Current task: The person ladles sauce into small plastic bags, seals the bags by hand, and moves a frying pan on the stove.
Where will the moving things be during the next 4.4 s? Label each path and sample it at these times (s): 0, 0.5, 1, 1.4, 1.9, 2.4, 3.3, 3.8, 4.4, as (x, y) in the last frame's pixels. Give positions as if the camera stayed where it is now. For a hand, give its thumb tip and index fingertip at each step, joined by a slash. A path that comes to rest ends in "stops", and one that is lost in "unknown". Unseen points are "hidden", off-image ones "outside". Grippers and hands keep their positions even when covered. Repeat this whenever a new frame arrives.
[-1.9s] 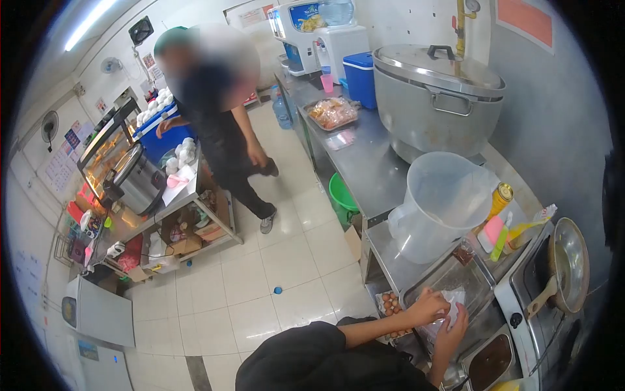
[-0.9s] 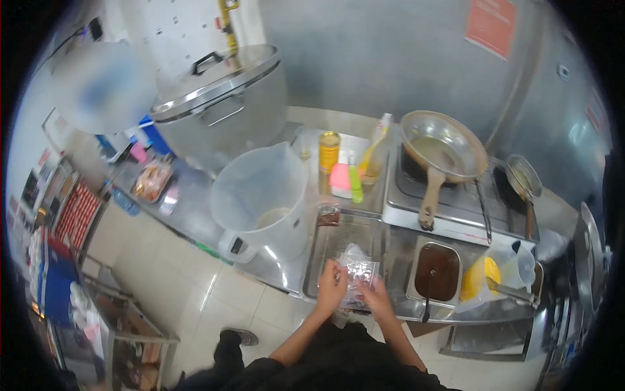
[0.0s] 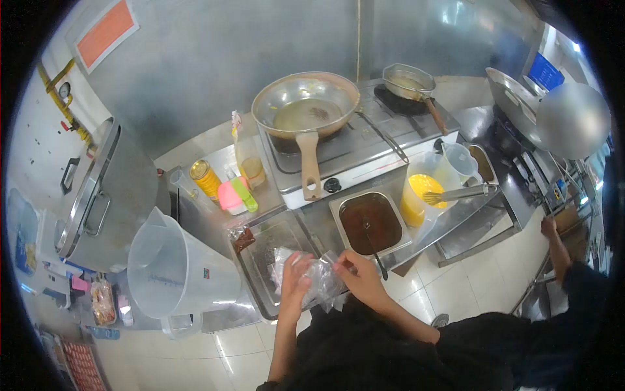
small clear zip bag: (324, 275) (336, 272) (359, 282) (358, 280) (363, 275) (362, 282) (374, 290) (364, 286) (322, 272)
left hand: (311, 278)/(299, 253) (326, 264)/(331, 264) (359, 279)/(353, 268) (357, 278)/(356, 276) (359, 274)/(357, 284) (354, 276)/(350, 265) (387, 307)/(384, 278) (367, 296)/(371, 264) (333, 282)/(319, 252)
right hand: (338, 264)/(341, 264) (357, 273)/(354, 272) (359, 278)/(361, 273) (362, 281)/(364, 280) (368, 283)/(370, 279) (375, 285)/(372, 285) (379, 290)/(395, 285) (380, 289)/(389, 283) (375, 268)/(393, 258)

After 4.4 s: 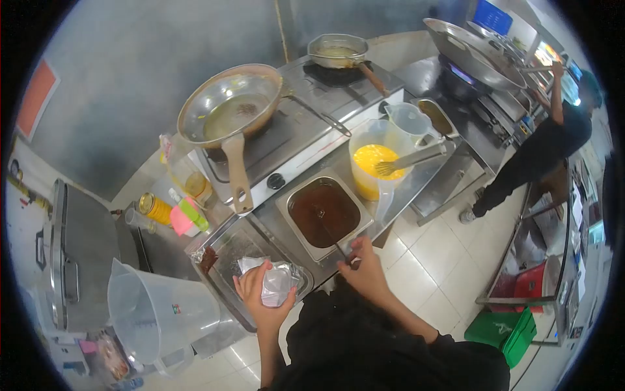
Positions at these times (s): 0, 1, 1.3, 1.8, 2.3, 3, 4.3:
dark long-handled ladle: (338, 244) (356, 228) (365, 223) (368, 222) (360, 228) (366, 228) (361, 234)
small clear zip bag: (278, 282) (279, 288) (281, 286) (285, 285) (286, 284) (288, 276) (297, 255)
left hand: (294, 289)/(269, 264) (297, 294)/(271, 273) (300, 293)/(273, 272) (303, 291)/(275, 270) (304, 287)/(277, 268) (307, 279)/(281, 258) (313, 261)/(285, 241)
right hand: (336, 262)/(354, 246) (361, 235)/(358, 232) (390, 220)/(380, 222) (394, 222)/(383, 223) (379, 224)/(370, 225) (393, 229)/(383, 228) (390, 235)/(380, 235)

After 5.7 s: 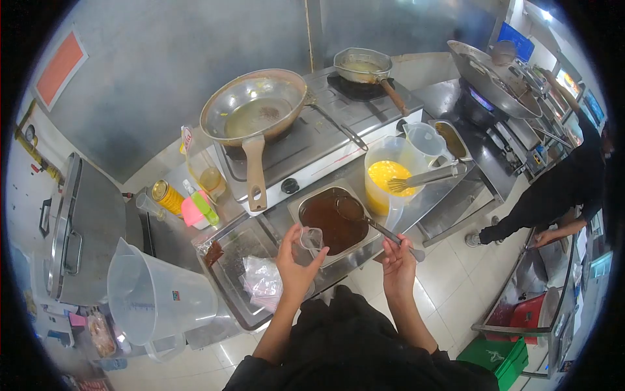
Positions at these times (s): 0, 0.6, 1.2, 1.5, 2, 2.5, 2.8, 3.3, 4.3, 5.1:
dark long-handled ladle: (378, 227) (387, 222) (382, 240) (369, 252) (368, 250) (377, 247) (381, 241) (374, 248) (338, 256) (299, 265)
small clear zip bag: (311, 241) (328, 226) (329, 224) (328, 225) (326, 225) (327, 225) (330, 221) (329, 226) (307, 240) (279, 283)
left hand: (325, 249)/(299, 225) (342, 238)/(318, 211) (344, 235)/(318, 207) (342, 233)/(322, 207) (339, 234)/(319, 209) (343, 234)/(318, 206) (345, 233)/(323, 205) (345, 234)/(319, 208) (322, 251)/(294, 222) (282, 275)/(279, 270)
right hand: (410, 240)/(400, 236) (429, 228)/(417, 223) (418, 259)/(410, 251) (391, 281)/(394, 276) (393, 273)/(393, 271) (407, 270)/(403, 259) (413, 268)/(408, 256) (406, 274)/(404, 261) (347, 269)/(347, 247) (285, 282)/(291, 278)

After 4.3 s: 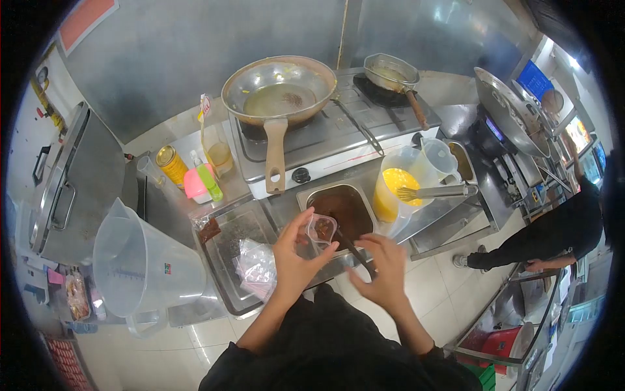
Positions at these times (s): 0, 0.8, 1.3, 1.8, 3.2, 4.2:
small clear zip bag: (321, 232) (298, 266) (217, 242) (209, 227) stops
small clear zip bag: hidden hidden hidden hidden (256, 282) (271, 289)
left hand: (334, 245)/(311, 211) (290, 263)/(287, 257) (191, 238)/(197, 236) (208, 228)/(201, 220) (235, 273)/(243, 275) (267, 280)/(268, 283)
right hand: (355, 266)/(360, 245) (294, 270)/(301, 267) (302, 293)/(308, 288) (292, 294)/(292, 288) (263, 274)/(262, 275) (271, 289)/(274, 287)

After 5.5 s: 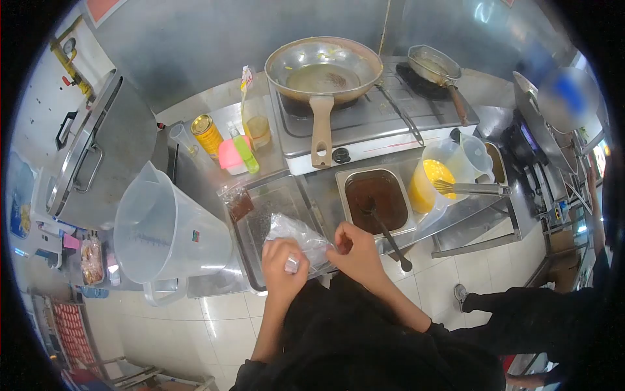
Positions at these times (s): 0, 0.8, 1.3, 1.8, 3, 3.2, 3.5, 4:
dark long-handled ladle: (387, 234) (387, 234) (387, 234) (392, 212) (398, 232) (400, 231) (406, 232) (406, 231)
small clear zip bag: (293, 263) (359, 267) (321, 249) (307, 255) (312, 255) (313, 255) (316, 253) (319, 251)
left hand: (295, 253)/(295, 255) (361, 282)/(368, 248) (332, 262)/(319, 230) (322, 265)/(300, 235) (326, 269)/(309, 236) (325, 268)/(309, 235) (328, 267)/(312, 234) (331, 266)/(315, 233)
right hand: (333, 248)/(340, 243) (368, 266)/(380, 255) (401, 265)/(418, 255) (389, 212)/(390, 206) (411, 230)/(401, 230) (428, 230)/(416, 230) (432, 235)/(421, 233) (432, 237)/(421, 234)

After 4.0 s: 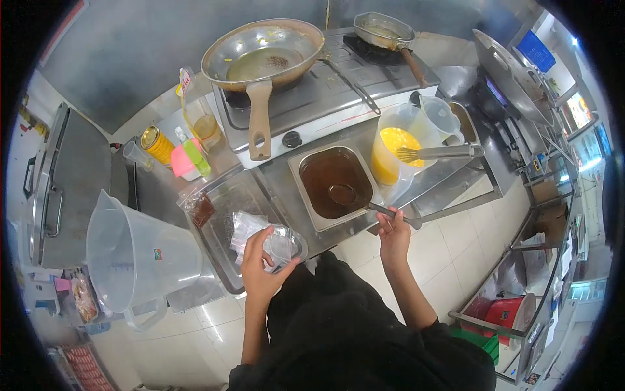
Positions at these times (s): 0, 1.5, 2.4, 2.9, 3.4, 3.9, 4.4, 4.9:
dark long-handled ladle: (374, 207) (372, 213) (400, 185) (405, 192) (411, 217) (387, 226) (395, 221) (398, 207)
small clear zip bag: (279, 246) (310, 218) (326, 193) (333, 193) (337, 186) (334, 191) stops
left hand: (295, 259)/(271, 229) (325, 231)/(301, 200) (345, 206)/(318, 177) (354, 204)/(325, 173) (356, 201)/(327, 166) (353, 200)/(328, 164) (352, 201)/(324, 164) (351, 203)/(318, 165)
right hand: (402, 210)/(390, 208) (399, 218)/(388, 217) (444, 200)/(428, 193) (454, 206)/(435, 197) (444, 254)/(436, 227) (397, 263)/(403, 254) (418, 260)/(410, 240) (437, 242)/(423, 222)

